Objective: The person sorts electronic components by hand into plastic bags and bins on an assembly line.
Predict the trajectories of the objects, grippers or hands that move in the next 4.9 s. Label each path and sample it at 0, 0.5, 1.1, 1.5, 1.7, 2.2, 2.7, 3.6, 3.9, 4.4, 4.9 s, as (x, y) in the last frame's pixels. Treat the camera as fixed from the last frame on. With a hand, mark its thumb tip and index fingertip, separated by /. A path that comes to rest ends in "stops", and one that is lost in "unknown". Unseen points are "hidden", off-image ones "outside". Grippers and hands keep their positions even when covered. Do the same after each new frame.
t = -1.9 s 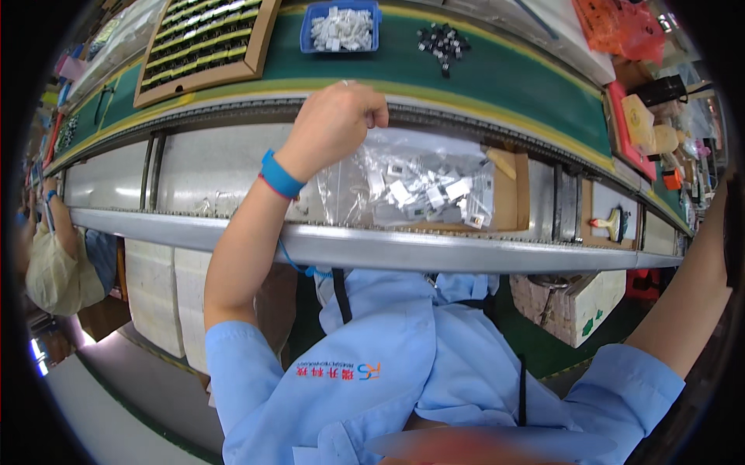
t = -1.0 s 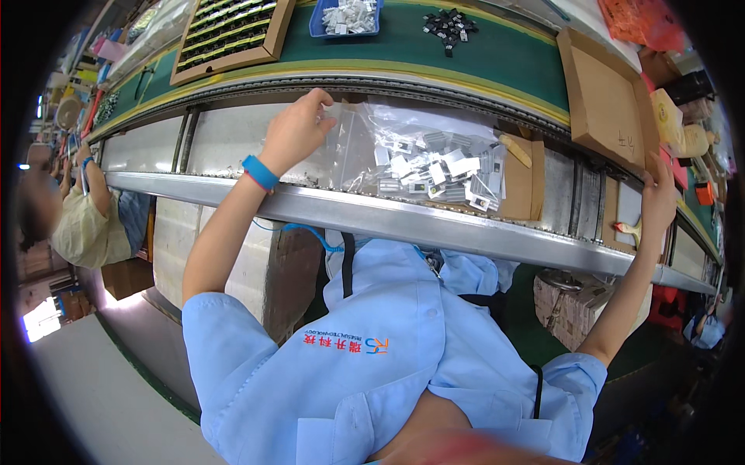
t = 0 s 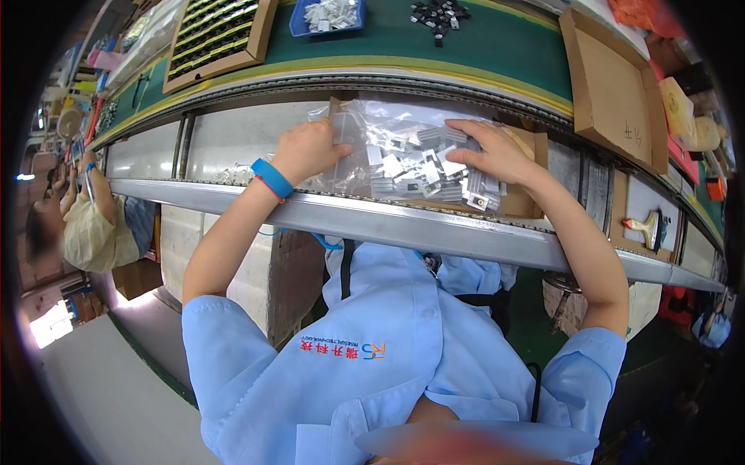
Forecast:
large clear plastic bag: (410, 157) (416, 171) (380, 132) stops
small clear zip bag: hidden (351, 166) (406, 95) (496, 133) (509, 151) (503, 155) (497, 154) (476, 171) (482, 170) (484, 174) (478, 186)
batch of silver metal components: (431, 169) (440, 186) hidden hidden hidden hidden hidden (373, 137) stops
left hand: (346, 150)/(326, 131) (355, 157)/(345, 160) (409, 62)/(414, 85) (520, 106)/(514, 123) (526, 130)/(521, 143) (511, 120)/(505, 143) (497, 108)/(500, 134) (491, 117)/(488, 146) (489, 110)/(486, 143) (486, 119)/(484, 148) (490, 129)/(487, 158)
right hand: (454, 159)/(452, 124) (464, 179)/(449, 162) (491, 109)/(486, 92) (520, 117)/(521, 106) (536, 100)/(537, 105) (518, 104)/(501, 98) (556, 124)/(491, 79) (502, 118)/(475, 91) (505, 118)/(478, 86) (503, 128)/(479, 94) (503, 134)/(482, 105)

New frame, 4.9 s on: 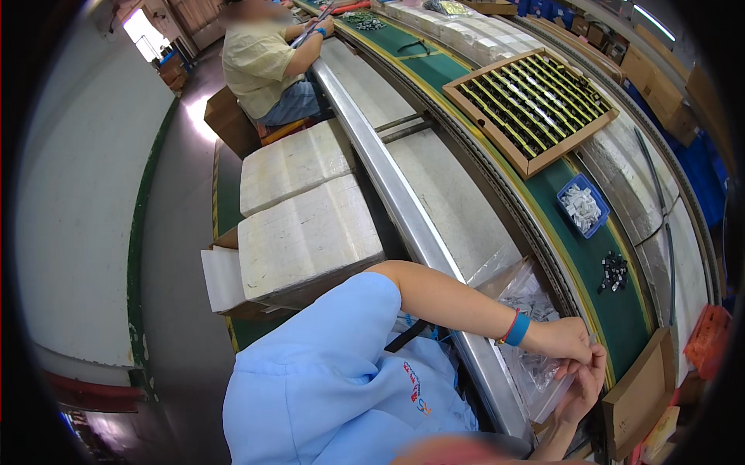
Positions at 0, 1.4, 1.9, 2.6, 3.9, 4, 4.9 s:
large clear plastic bag: (524, 298) (524, 298) (524, 298) (524, 298) (650, 332) (652, 339) (657, 422)
small clear zip bag: (549, 381) (555, 373) (543, 382) hidden hidden hidden (548, 276)
batch of silver metal components: (536, 308) (536, 308) (536, 308) (536, 308) (651, 379) (652, 388) (657, 420)
left hand: (585, 360)/(569, 373) (587, 360)/(567, 366) (588, 367)/(570, 374) (588, 373)/(599, 355) unknown
right hand: (589, 368)/(591, 345) (585, 369)/(591, 350) (585, 362)/(594, 333) (597, 361)/(621, 336) (618, 386)/(610, 340) (620, 389)/(616, 341) unknown

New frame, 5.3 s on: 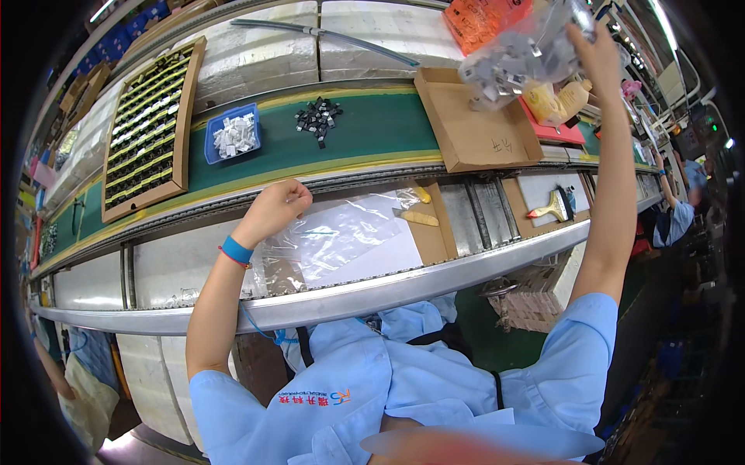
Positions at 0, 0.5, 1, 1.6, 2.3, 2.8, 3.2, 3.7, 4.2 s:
shallow cardboard tray: (477, 121) (477, 121) (480, 123) (483, 125) (466, 87) (465, 105) stops
large clear plastic bag: (530, 52) (521, 67) (522, 77) (541, 79) (531, 42) (537, 14) (443, 11) (277, 86) (223, 94)
small clear zip bag: (277, 232) (344, 196) (421, 145) (416, 144) (400, 132) (345, 158) (283, 191) (188, 268) (154, 265)
batch of silver metal components: (512, 64) (463, 96) (460, 99) (474, 99) (464, 90) (459, 105) stops
left hand: (308, 200)/(306, 203) (385, 147)/(372, 130) (438, 117)/(427, 120) (434, 106)/(433, 112) (422, 85)/(406, 85) (371, 102)/(371, 98) (299, 133)/(277, 91) (143, 210)/(156, 199) (105, 221)/(119, 213)
right hand: (569, 27)/(583, 28) (574, 28)/(580, 22) (550, 31)/(565, 24) (564, 32)/(569, 27) outside outside outside outside (374, 42)/(349, 28)

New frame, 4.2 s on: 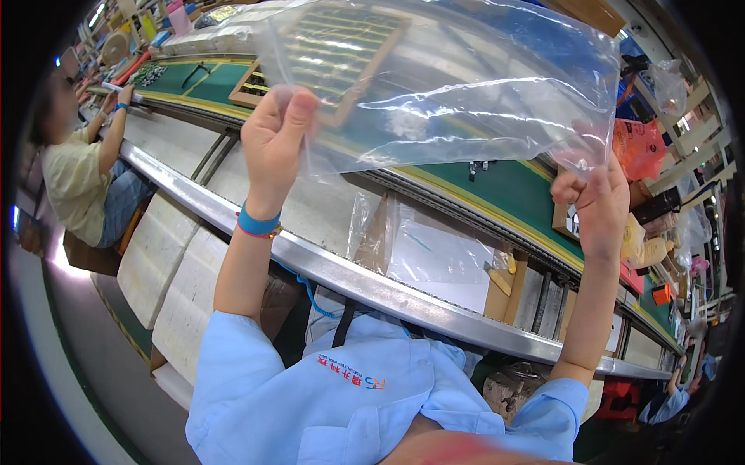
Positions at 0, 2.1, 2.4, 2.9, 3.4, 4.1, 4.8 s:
large clear plastic bag: (442, 87) (355, 130) (352, 127) (339, 77) (377, 66) (525, 179) (491, 154)
small clear zip bag: (317, 169) (355, 163) (352, 160) (335, 147) (340, 158) (431, 260) (390, 210)
medium clear zip bag: (442, 246) (442, 246) (438, 251) (525, 192) (538, 211) (574, 217) (569, 226)
left hand: (304, 94)/(313, 100) (349, 96)/(357, 106) (325, 89)/(330, 98) (312, 90)/(323, 93) (324, 92)/(339, 100) (448, 191)/(465, 188) (392, 130)/(405, 138)
right hand: (598, 156)/(579, 127) (431, 280)/(419, 242) (437, 259)/(421, 238) (557, 206)/(558, 177) (585, 219)/(592, 184) (597, 222)/(599, 206) (617, 235)/(616, 215)

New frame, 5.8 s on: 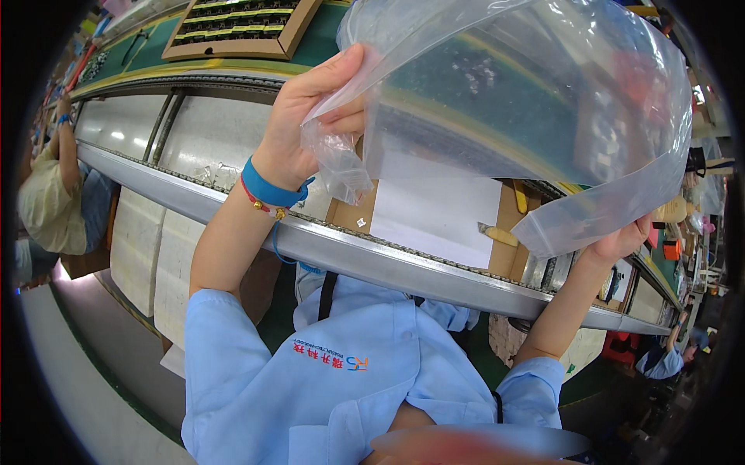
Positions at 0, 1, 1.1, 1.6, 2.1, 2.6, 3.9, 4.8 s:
large clear plastic bag: (489, 81) (419, 84) (416, 83) (420, 76) outside outside (136, 387) (185, 364)
small clear zip bag: (342, 169) (331, 163) (322, 160) (322, 151) (369, 131) (372, 210) hidden hidden
medium clear zip bag: (605, 192) (579, 180) (568, 177) (554, 167) (490, 154) (408, 264) hidden hidden
left hand: (347, 54)/(365, 55) (337, 53)/(358, 54) (324, 58)/(359, 53) (324, 42)/(359, 39) (373, 40)/(379, 19) (372, 63)/outside (129, 395)/(131, 398) (173, 378)/(172, 376)
right hand: (651, 207)/(648, 184) (639, 197)/(647, 179) (642, 197)/(655, 177) (632, 196)/(647, 166) (513, 176)/(504, 166) (485, 167)/(636, 138) (287, 232)/(271, 210) (277, 236)/(273, 217)

